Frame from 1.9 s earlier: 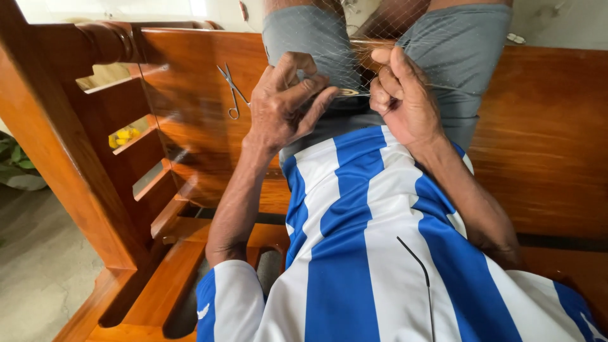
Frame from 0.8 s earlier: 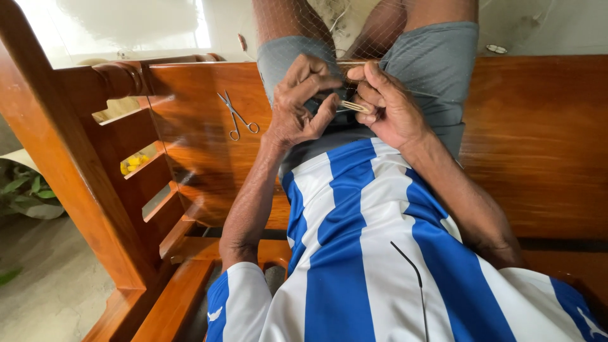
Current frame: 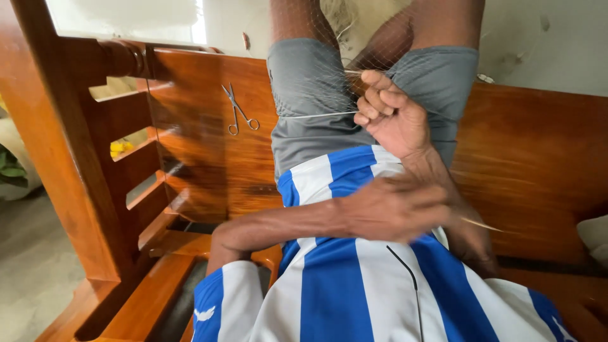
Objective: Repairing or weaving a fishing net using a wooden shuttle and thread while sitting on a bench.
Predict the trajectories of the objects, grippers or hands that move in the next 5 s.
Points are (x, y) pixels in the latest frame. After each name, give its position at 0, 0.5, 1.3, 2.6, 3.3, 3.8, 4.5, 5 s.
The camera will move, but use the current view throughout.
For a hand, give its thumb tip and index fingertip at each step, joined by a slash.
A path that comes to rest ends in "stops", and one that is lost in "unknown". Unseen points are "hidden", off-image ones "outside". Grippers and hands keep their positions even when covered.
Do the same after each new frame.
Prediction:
wooden netting shuttle: (465, 219) (407, 165) (326, 89) hidden (317, 144) (354, 86) (310, 139) (424, 164)
fine mesh fishing net: (342, 74) (341, 74) (346, 68) (346, 68) (355, 77) (363, 66) (359, 74) (350, 74)
left hand: (436, 215)/(448, 212) outside (314, 90)/(333, 83) (337, 138)/(347, 123) (329, 152)/(344, 152) (374, 102)/(388, 106) (340, 147)/(346, 149) (422, 166)/(420, 160)
right hand: (384, 93)/(364, 74) (395, 119)/(370, 73) (380, 90)/(366, 84) (386, 83)/(366, 78) (387, 96)/(368, 84) (389, 95)/(363, 89) (384, 87)/(364, 85) (373, 117)/(368, 86)

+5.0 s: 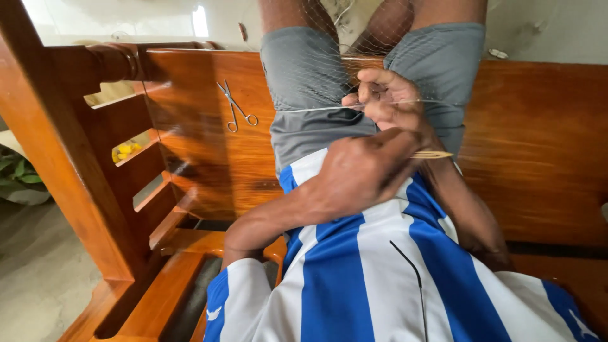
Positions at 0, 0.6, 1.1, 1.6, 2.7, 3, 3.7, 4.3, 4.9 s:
wooden netting shuttle: (418, 155) (303, 71) (333, 108) (334, 104) (350, 95) (358, 90) (345, 129) (332, 169) (376, 41)
fine mesh fishing net: (342, 62) (343, 61) (341, 62) (340, 63) (347, 58) (347, 59) (344, 62) (343, 63) (303, 55)
left hand: (416, 157)/(415, 150) (303, 81)/(313, 58) (329, 122)/(329, 105) (332, 115)/(333, 101) (349, 103)/(341, 93) (358, 98)/(357, 85) (258, 80)/(264, 77) (342, 177)/(357, 170) (393, 58)/(375, 77)
right hand: (369, 105)/(362, 73) (371, 87)/(367, 71) (372, 87)/(366, 72) (372, 89)/(366, 75) (368, 87)/(359, 80) (368, 89)/(364, 81) (384, 73)/(364, 77) (372, 95)/(367, 78) (356, 103)/(360, 62)

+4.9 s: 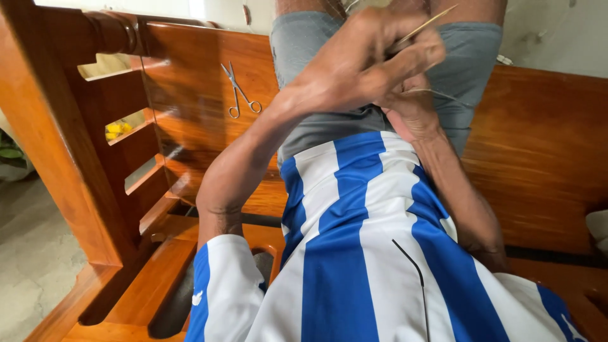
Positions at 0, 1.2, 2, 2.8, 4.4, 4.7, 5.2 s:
wooden netting shuttle: (418, 29) (318, 34) hidden (496, 121) hidden hidden hidden
small metal scissors: (237, 90) (237, 90) (237, 90) (233, 77) (335, 133) (331, 145) (337, 144)
fine mesh fishing net: (318, 43) (359, 69) (353, 57) (387, 61) stops
left hand: (435, 49)/(411, 69) (352, 26)/(362, 42) (460, 133)/(474, 92) (236, 94)/(229, 89) (317, 163)/(341, 142) (308, 173)/(338, 153) (318, 172)/(344, 154)
right hand: (372, 97)/(379, 55) (368, 81)/(377, 86) (403, 144)/(399, 99) (463, 106)/(452, 95) unknown

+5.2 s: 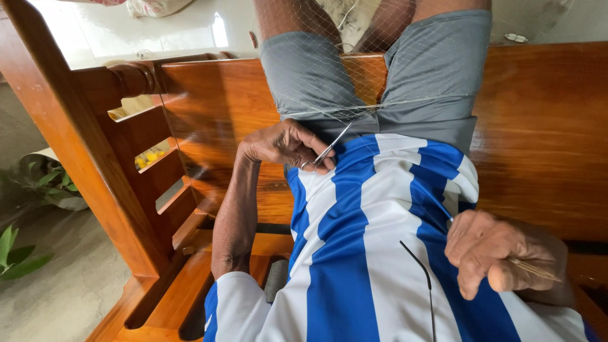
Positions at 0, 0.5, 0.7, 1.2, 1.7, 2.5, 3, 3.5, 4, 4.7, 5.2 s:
wooden netting shuttle: hidden (519, 264) (527, 264) (418, 181) (354, 133) hidden hidden (455, 84) (437, 151) (453, 118) (447, 138)
small metal scissors: (328, 148) (330, 147) (326, 147) (223, 108) (223, 98) (229, 107) (233, 112) stops
fine mesh fishing net: (356, 68) (356, 68) (356, 68) (346, 71) (354, 64) outside outside (352, 16) (365, 68) (374, 80) (386, 83)
left hand: (312, 176)/(335, 157) (314, 174)/(335, 157) (308, 167)/(327, 155) (238, 129)/(231, 123) (250, 116)/(240, 107) outside unknown

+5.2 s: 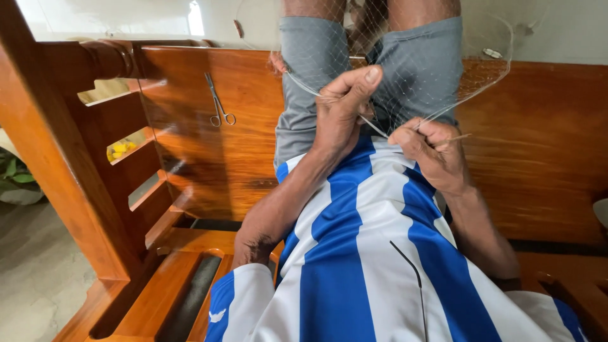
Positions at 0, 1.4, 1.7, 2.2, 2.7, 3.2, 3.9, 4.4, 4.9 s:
wooden netting shuttle: (445, 142) (526, 124) (527, 124) (540, 120) (563, 68) (547, 59) hidden hidden hidden
fine mesh fishing net: (389, 84) (379, 91) (379, 93) (388, 99) (406, 47) (383, 33) (375, 71) (362, 75) (354, 70)
left hand: (373, 74)/(375, 68) (328, 158)/(324, 118) (327, 172)/(332, 128) (334, 170)/(339, 125) (314, 65)/(300, 12) (270, 7)/outside (297, 71)/(309, 50) (276, 57)/(284, 49) (273, 66)/(279, 76)
right hand: (398, 128)/(391, 138) (493, 105)/(476, 112) (491, 106)/(477, 114) (511, 101)/(496, 108) (529, 47)/(520, 56) (496, 48)/(494, 58) (458, 69)/(448, 62) (447, 75)/(433, 85) (446, 81)/(437, 81)

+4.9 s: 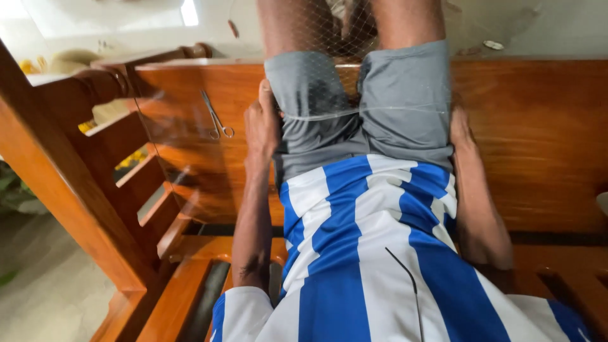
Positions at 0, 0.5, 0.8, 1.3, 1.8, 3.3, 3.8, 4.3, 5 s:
wooden netting shuttle: hidden (460, 77) (473, 81) (525, 101) (453, 133) hidden (396, 19) (397, 23) (415, 153)
small metal scissors: (215, 116) (215, 116) (215, 116) (215, 116) (213, 110) (333, 116) (327, 126) (353, 144) hidden
fine mesh fishing net: (350, 74) (336, 71) (341, 72) (344, 62) (344, 62) hidden (350, 62) (366, 63) (365, 56)
left hand: (265, 82)/(273, 86) (353, 120)/(353, 111) (355, 111)/(364, 110) (331, 136)/(339, 136) (233, 118)/(211, 111) (334, 123)/(330, 110) (318, 126)/(324, 123) (361, 146)/(364, 138) (412, 154)/(418, 144)
right hand: (447, 77)/(438, 76) (452, 78)/(439, 92) (464, 79)/(462, 107) (508, 103)/(483, 98) (438, 126)/(420, 114) unknown

